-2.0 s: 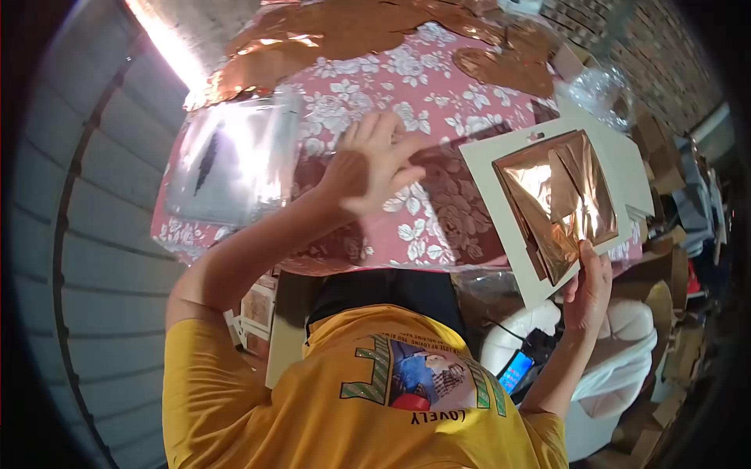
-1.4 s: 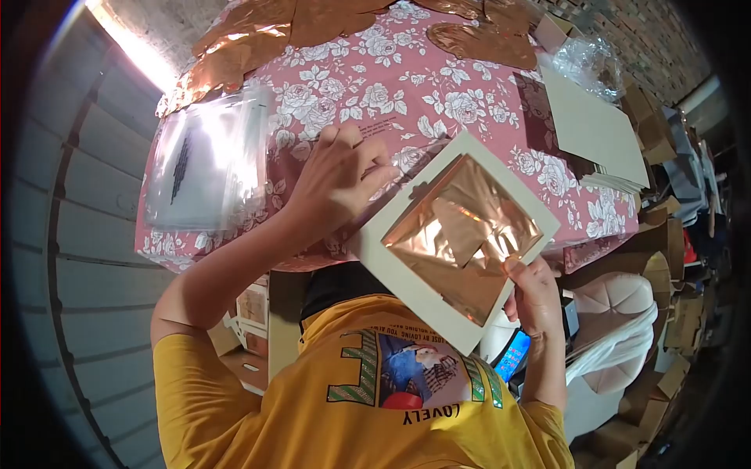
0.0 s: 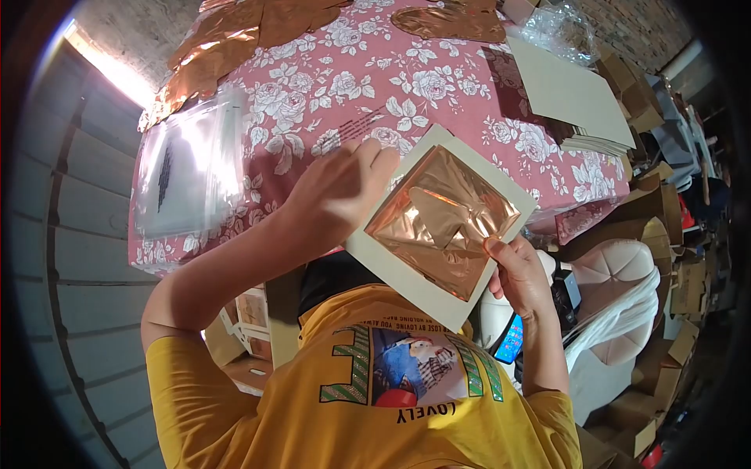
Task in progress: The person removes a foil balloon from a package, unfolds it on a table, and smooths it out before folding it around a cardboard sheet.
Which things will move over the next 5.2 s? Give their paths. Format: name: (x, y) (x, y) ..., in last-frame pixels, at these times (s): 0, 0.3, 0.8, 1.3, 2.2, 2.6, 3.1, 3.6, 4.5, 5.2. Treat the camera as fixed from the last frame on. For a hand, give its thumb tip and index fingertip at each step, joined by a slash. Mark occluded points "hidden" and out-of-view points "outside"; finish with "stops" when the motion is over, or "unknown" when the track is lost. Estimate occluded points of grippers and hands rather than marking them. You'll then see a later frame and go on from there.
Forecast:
cardboard card with folded copper foil balloon: (446, 220) (439, 214) (438, 206) (434, 214) (429, 221) (426, 216) (442, 191) (442, 185) (426, 198) (417, 191)
clear plastic bag with warning text: (373, 158) (367, 153) (367, 158) (370, 164) (382, 162) (393, 147) (396, 132) (416, 140) (401, 156) (392, 154)
left hand: (377, 187)/(380, 171) (367, 193)/(381, 168) (344, 195)/(348, 176) (364, 176)/(370, 148) (403, 189)/(422, 136) (420, 194)/(436, 134) (332, 165)/(361, 150) (367, 187)/(395, 178) (342, 171)/(397, 172) (384, 300)/(302, 191)
right hand: (491, 235)/(483, 244) (479, 230)/(470, 244) (481, 229)/(472, 237) (474, 236)/(467, 244) (470, 239)/(460, 254) (466, 232)/(458, 241) (478, 227)/(467, 240) (484, 216)/(473, 230) (463, 231)/(454, 237) (459, 221)/(451, 228)

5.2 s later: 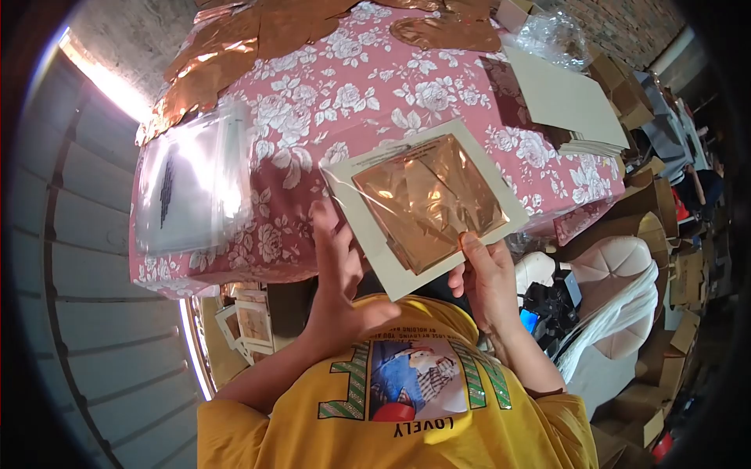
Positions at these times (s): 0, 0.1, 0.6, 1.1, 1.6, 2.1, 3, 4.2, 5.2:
cardboard card with folded copper foil balloon: (427, 202) (423, 204) (411, 212) (406, 194) (402, 192) (398, 194) (401, 210) stops
clear plastic bag with warning text: (405, 166) (405, 175) (402, 193) (404, 185) (401, 187) (398, 191) (399, 206) stops
left hand: (402, 309)/(316, 205) (407, 307)/(322, 204) (391, 299)/(346, 223) (366, 274)/(339, 228) (355, 266)/(331, 227) (366, 269)/(330, 223) (385, 295)/(325, 231) (350, 138)/(341, 160) (385, 130)/(386, 141)
right hand: (469, 230)/(461, 236) (463, 233)/(458, 241) (451, 239)/(442, 252) (438, 239)/(431, 266) (474, 234)/(486, 208) (471, 235)/(489, 202) (460, 248)/(457, 243) (449, 246)/(448, 243) (452, 247)/(446, 228)

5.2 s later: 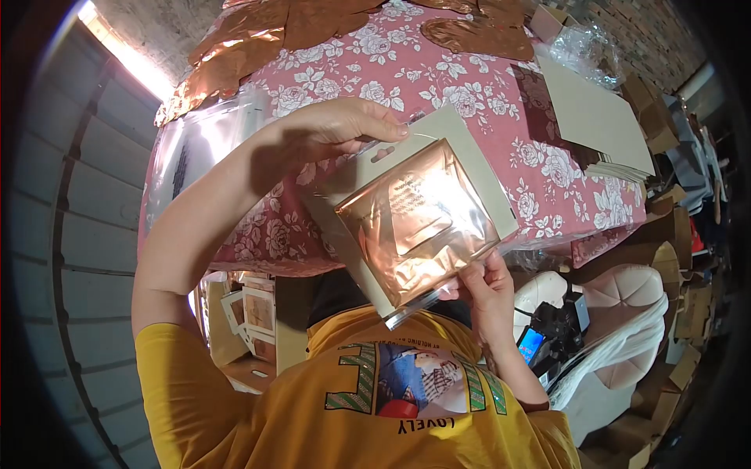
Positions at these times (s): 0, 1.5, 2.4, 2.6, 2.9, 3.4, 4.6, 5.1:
cardboard card with folded copper foil balloon: (412, 218) (427, 210) (395, 166) (391, 161) (391, 156) (400, 148) (403, 156) (404, 155)
clear plastic bag with warning text: (412, 217) (427, 210) (395, 166) (391, 161) (391, 156) (400, 148) (403, 156) (404, 155)
left hand: (407, 133)/(408, 144) (395, 258)/(389, 166) (378, 236)/(342, 142) (377, 230)/(345, 141) (375, 222)/(377, 172) (430, 206)/(445, 168) (440, 207)/(448, 171) (437, 202)/(451, 170)
right hand: (465, 262)/(462, 242) (461, 255)/(463, 256) (464, 212)/(471, 157) (459, 205)/(466, 155) (455, 203)/(464, 157) (466, 204)/(475, 162) (649, 100)/(646, 99) (494, 218)/(501, 205)

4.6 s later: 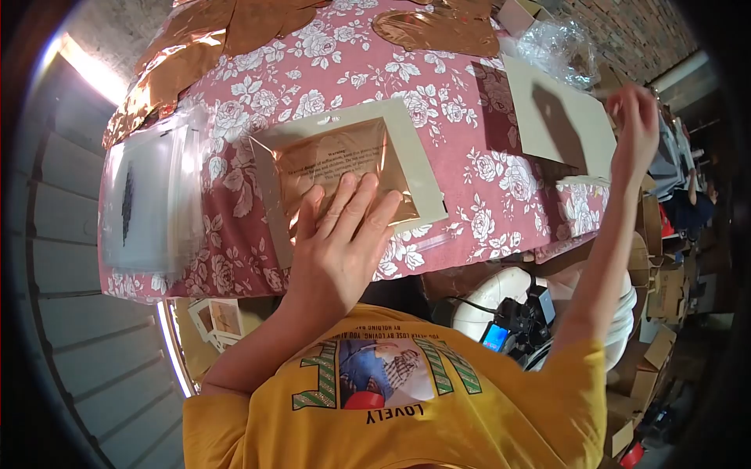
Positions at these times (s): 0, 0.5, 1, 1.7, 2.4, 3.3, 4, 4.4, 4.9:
cardboard card with folded copper foil balloon: (343, 176) (343, 176) (341, 175) (345, 187) (344, 192) (349, 194) (349, 202) (353, 200) (346, 197)
clear plastic bag with warning text: (343, 176) (343, 176) (341, 175) (345, 187) (346, 190) (349, 194) (349, 202) (353, 200) (346, 197)
left hand: (385, 229)/(392, 192) (382, 223)/(395, 190) (388, 227)/(383, 204) (346, 248)/(381, 221) (342, 252)/(379, 229) (340, 250)/(383, 233) (347, 252)/(384, 239) (347, 254)/(356, 240) (350, 308)/(355, 243)
right hand: (629, 106)/(624, 104) (445, 238)/(451, 228) (427, 222)/(439, 217) (396, 265)/(395, 253) (387, 281)/(372, 269) (387, 281)/(379, 272) (390, 303)/(387, 294) (432, 272)/(442, 274) (404, 278)/(407, 237)

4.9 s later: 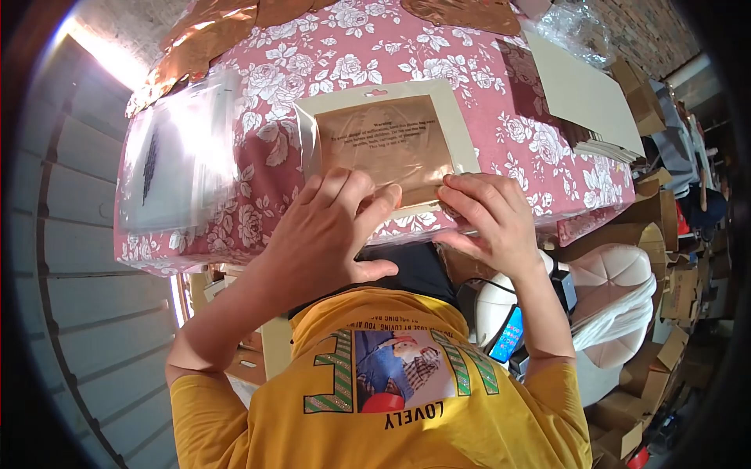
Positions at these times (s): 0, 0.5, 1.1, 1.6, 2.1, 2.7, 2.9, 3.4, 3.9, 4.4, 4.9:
left hand: (384, 267)/(394, 193) (395, 218)/(393, 165) (386, 207)/(397, 172) (390, 204)/(404, 173) (386, 213)/(414, 181) (404, 254)/(422, 198) (389, 251)/(414, 200) (337, 232)/(342, 219) (322, 216)/(327, 197) (310, 220)/(323, 209) (314, 242)/(319, 219)
right hand: (440, 237)/(446, 190) (449, 212)/(454, 181) (453, 207)/(457, 177) (452, 205)/(448, 187) (444, 216)/(453, 193) (441, 245)/(439, 199) (442, 241)/(436, 200) (448, 235)/(443, 198) (456, 203)/(460, 168) (437, 238)/(426, 191) (458, 231)/(468, 193)

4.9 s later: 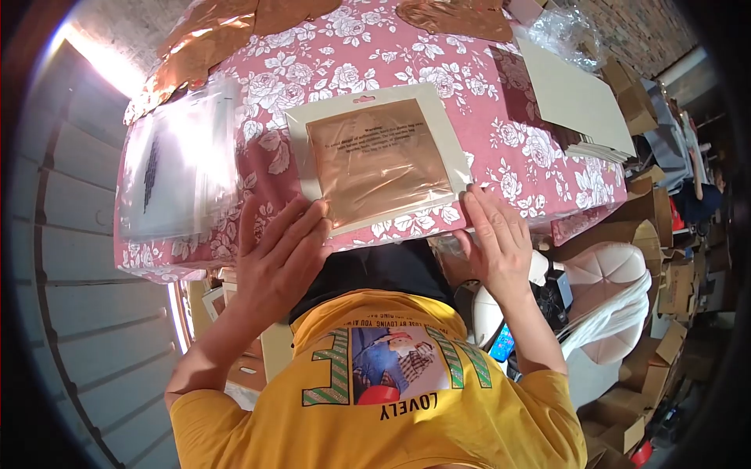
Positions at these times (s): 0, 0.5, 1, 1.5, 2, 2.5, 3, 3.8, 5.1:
cardboard card with folded copper foil balloon: (377, 157) (374, 161) (369, 236) (169, 346) (224, 308) hidden hidden hidden hidden
clear plastic bag with warning text: (377, 157) (374, 161) (369, 236) (169, 346) (224, 308) hidden hidden hidden hidden
copper foil letter A balloon: hidden hidden (242, 14) (242, 14) (242, 14) outside outside outside (349, 71)
left hand: (317, 247)/(321, 225) (312, 246)/(311, 240) (315, 314)/(303, 321) (133, 380)/(136, 375) (209, 331)/(205, 329) (69, 247)/(66, 233) outside outside (251, 21)/(257, 14)
right hand: (455, 234)/(464, 197) (452, 224)/(468, 181) (509, 239)/(497, 226) (373, 198)/(357, 169) (361, 116)/(353, 97) (299, 10)/(303, 2) outside outside (351, 139)/(361, 104)

